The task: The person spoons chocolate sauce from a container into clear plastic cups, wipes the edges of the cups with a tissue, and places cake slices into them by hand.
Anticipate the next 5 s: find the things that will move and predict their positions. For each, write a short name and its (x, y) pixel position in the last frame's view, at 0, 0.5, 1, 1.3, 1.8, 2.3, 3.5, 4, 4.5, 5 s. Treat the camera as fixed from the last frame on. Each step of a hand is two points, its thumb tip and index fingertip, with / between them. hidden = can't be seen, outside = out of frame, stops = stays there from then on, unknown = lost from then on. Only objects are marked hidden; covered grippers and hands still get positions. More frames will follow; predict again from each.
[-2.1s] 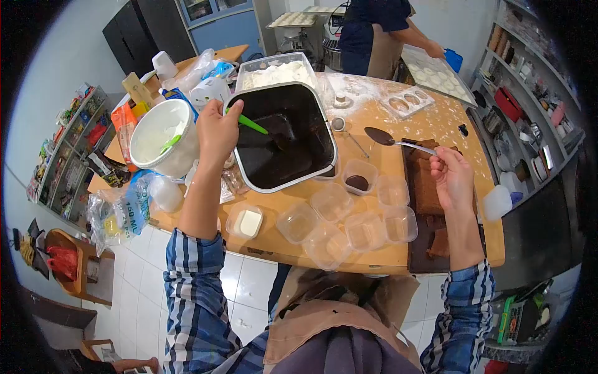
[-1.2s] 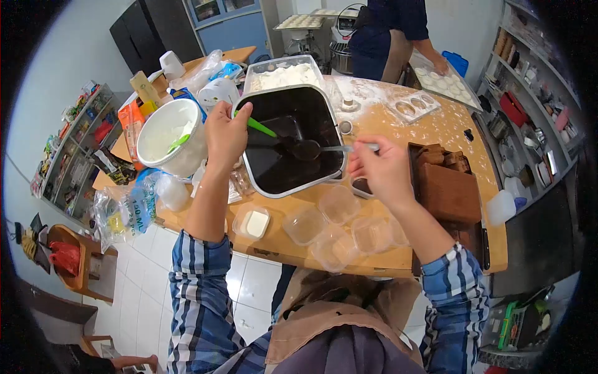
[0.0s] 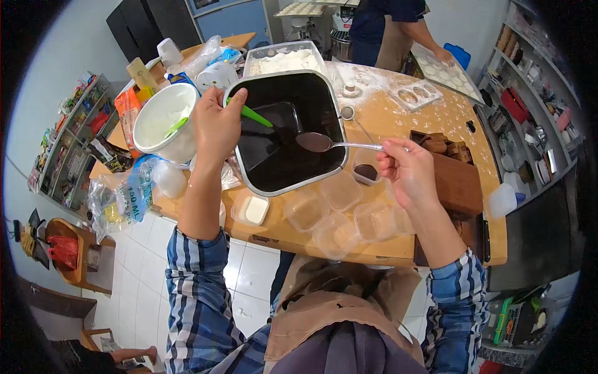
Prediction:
black square metal pan with silver rim: (287, 132) (282, 129) (278, 131) (278, 130) (280, 131) (279, 132) (285, 135) (289, 139) (286, 139) (275, 137)
metal spoon: (340, 144) (375, 179) (367, 187) (369, 181) (363, 189) (362, 192) (367, 156) (335, 175) (321, 162) (322, 159)
right hand: (387, 142)/(384, 143) (415, 177)/(411, 176) (395, 197)/(391, 192) (405, 203)/(401, 194) (391, 221)/(390, 210) (386, 226)/(385, 214) (417, 159)/(412, 157) (344, 159)/(340, 158) (357, 158)/(354, 159) (366, 155)/(362, 155)

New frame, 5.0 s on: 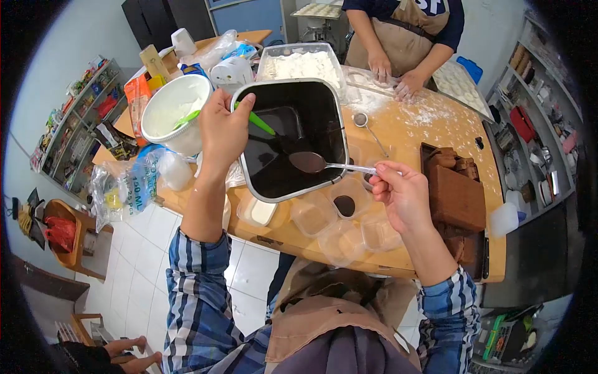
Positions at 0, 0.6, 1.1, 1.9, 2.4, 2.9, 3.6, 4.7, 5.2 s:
black square metal pan with silver rim: (291, 139) (279, 126) (281, 128) (283, 132) (281, 132) (282, 135) (286, 142) (303, 146) (300, 149)
metal spoon: (336, 165) (347, 197) (340, 212) (344, 213) (352, 205) (351, 179) (335, 162) (349, 179) (377, 234)
left hand: (250, 96)/(237, 108) (237, 87)/(223, 103) (240, 90)/(228, 103) (241, 95)/(228, 108) (238, 95)/(225, 111) (239, 97)/(227, 109) (246, 97)/(233, 114) (261, 94)/(248, 106) (260, 98)/(247, 108)
right hand: (381, 166)/(377, 165) (393, 196)/(388, 193) (371, 220)/(366, 215) (371, 219)/(367, 213) (395, 204)/(391, 202) (405, 180)/(401, 177) (350, 168)/(348, 162) (397, 183)/(392, 179) (423, 239)/(418, 235)

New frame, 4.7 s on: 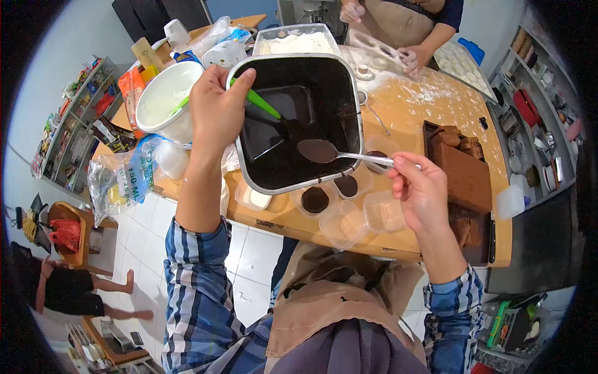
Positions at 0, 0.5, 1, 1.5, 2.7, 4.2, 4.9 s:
black square metal pan with silver rim: (297, 122) (295, 126) (297, 128) (297, 128) (295, 131) (315, 142) (331, 133)
metal spoon: (348, 156) (379, 214) (381, 224) (384, 230) (365, 240) (361, 178) (379, 168)
left hand: (250, 71)/(239, 85) (250, 75)/(237, 87) (248, 78)/(236, 89) (247, 78)/(238, 84) (248, 80)/(236, 93) (270, 85)/(254, 94) (287, 72)/(271, 82)
right hand: (399, 159)/(394, 155) (429, 220)/(424, 215) (420, 249)/(418, 240) (424, 272)/(426, 262) (396, 271)/(395, 263) (372, 183)/(374, 176) (430, 181)/(424, 175)

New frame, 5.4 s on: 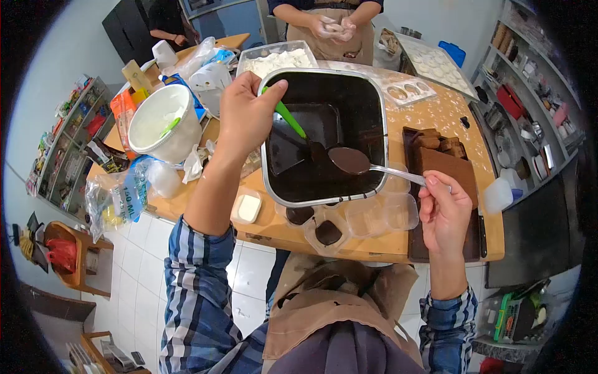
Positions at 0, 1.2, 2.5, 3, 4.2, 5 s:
black square metal pan with silver rim: (323, 137) (319, 132) (311, 134) (315, 139) (323, 145) (347, 145)
metal spoon: (381, 169) (395, 221) (383, 228) (406, 225) (385, 176) (371, 187)
left hand: (284, 85)/(272, 92) (274, 83)/(266, 92) (266, 85)/(256, 94) (273, 90)/(260, 98) (285, 96)/(268, 107) (313, 96)/(297, 103)
right hand: (433, 176)/(427, 172) (423, 239)/(421, 232) (404, 259)/(404, 249) (439, 237)/(436, 232) (428, 191)/(425, 186) (404, 190)/(400, 189)

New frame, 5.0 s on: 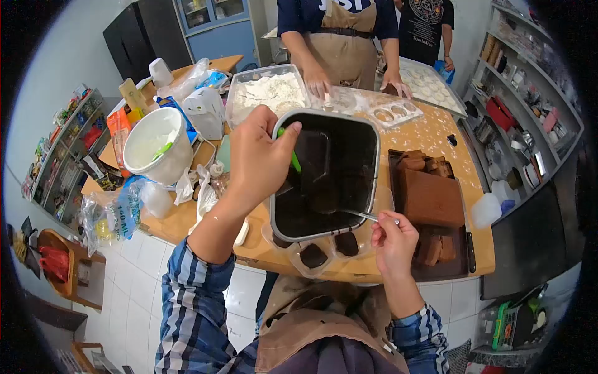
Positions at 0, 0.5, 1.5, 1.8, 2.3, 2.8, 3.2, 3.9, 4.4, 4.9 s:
black square metal pan with silver rim: (324, 174) (340, 152) (364, 136) (368, 139) (367, 141) (364, 135) (349, 126) (332, 129) (336, 134) (339, 137)
metal spoon: (351, 212) (380, 181) (413, 173) (412, 175) (411, 177) (412, 177) (417, 184) (404, 203) (405, 205) (410, 200)
left hand: (292, 128)/(277, 135) (312, 102)/(295, 108) (338, 86)/(319, 92) (343, 91)/(325, 95) (344, 91)/(326, 97) (339, 89)/(323, 93) (318, 79)/(304, 81) (301, 83)/(281, 90) (307, 86)/(288, 94) (309, 91)/(294, 91)
right hand: (383, 214)/(380, 213) (420, 190)/(416, 185) (450, 182)/(447, 180) (449, 185)/(446, 182) (449, 187)/(447, 184) (451, 188)/(448, 185) (455, 197)/(451, 194) (428, 216)/(426, 210) (428, 216)/(426, 211) (441, 213)/(439, 211)

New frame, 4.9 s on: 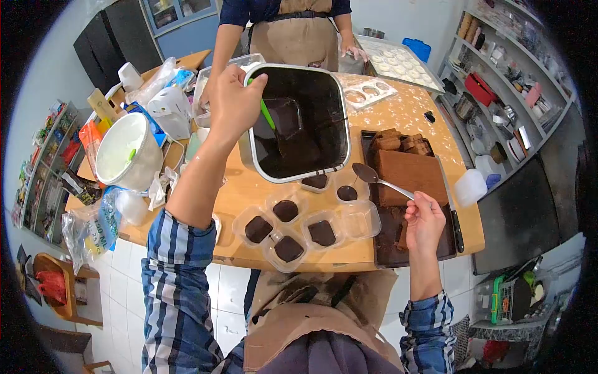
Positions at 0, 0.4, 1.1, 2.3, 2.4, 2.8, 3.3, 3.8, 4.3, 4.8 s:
black square metal pan with silver rim: (298, 122) (298, 123) (301, 125) (305, 132) (308, 135) (327, 137) (323, 131) (310, 131) (259, 116) (219, 134)
metal spoon: (384, 182) (387, 173) (389, 168) (340, 168) (345, 167) (377, 172) (400, 204) (398, 218) stops
left hand: (262, 78)/(247, 81) (266, 76)/(247, 83) (274, 80)/(253, 87) (277, 84)/(258, 92) (281, 85)/(263, 92) (298, 83)/(279, 90) (293, 79)/(277, 82) (271, 76)/(259, 77) (206, 76)/(201, 83) (172, 117)/(170, 127)
right hand: (419, 194)/(417, 192) (427, 186)/(424, 183) (429, 182)/(428, 178) (381, 171)/(378, 169) (388, 171)/(385, 168) (425, 181)/(420, 177) (446, 214)/(442, 208) (435, 234)/(434, 226) (433, 245)/(432, 236) (428, 249)/(426, 240)

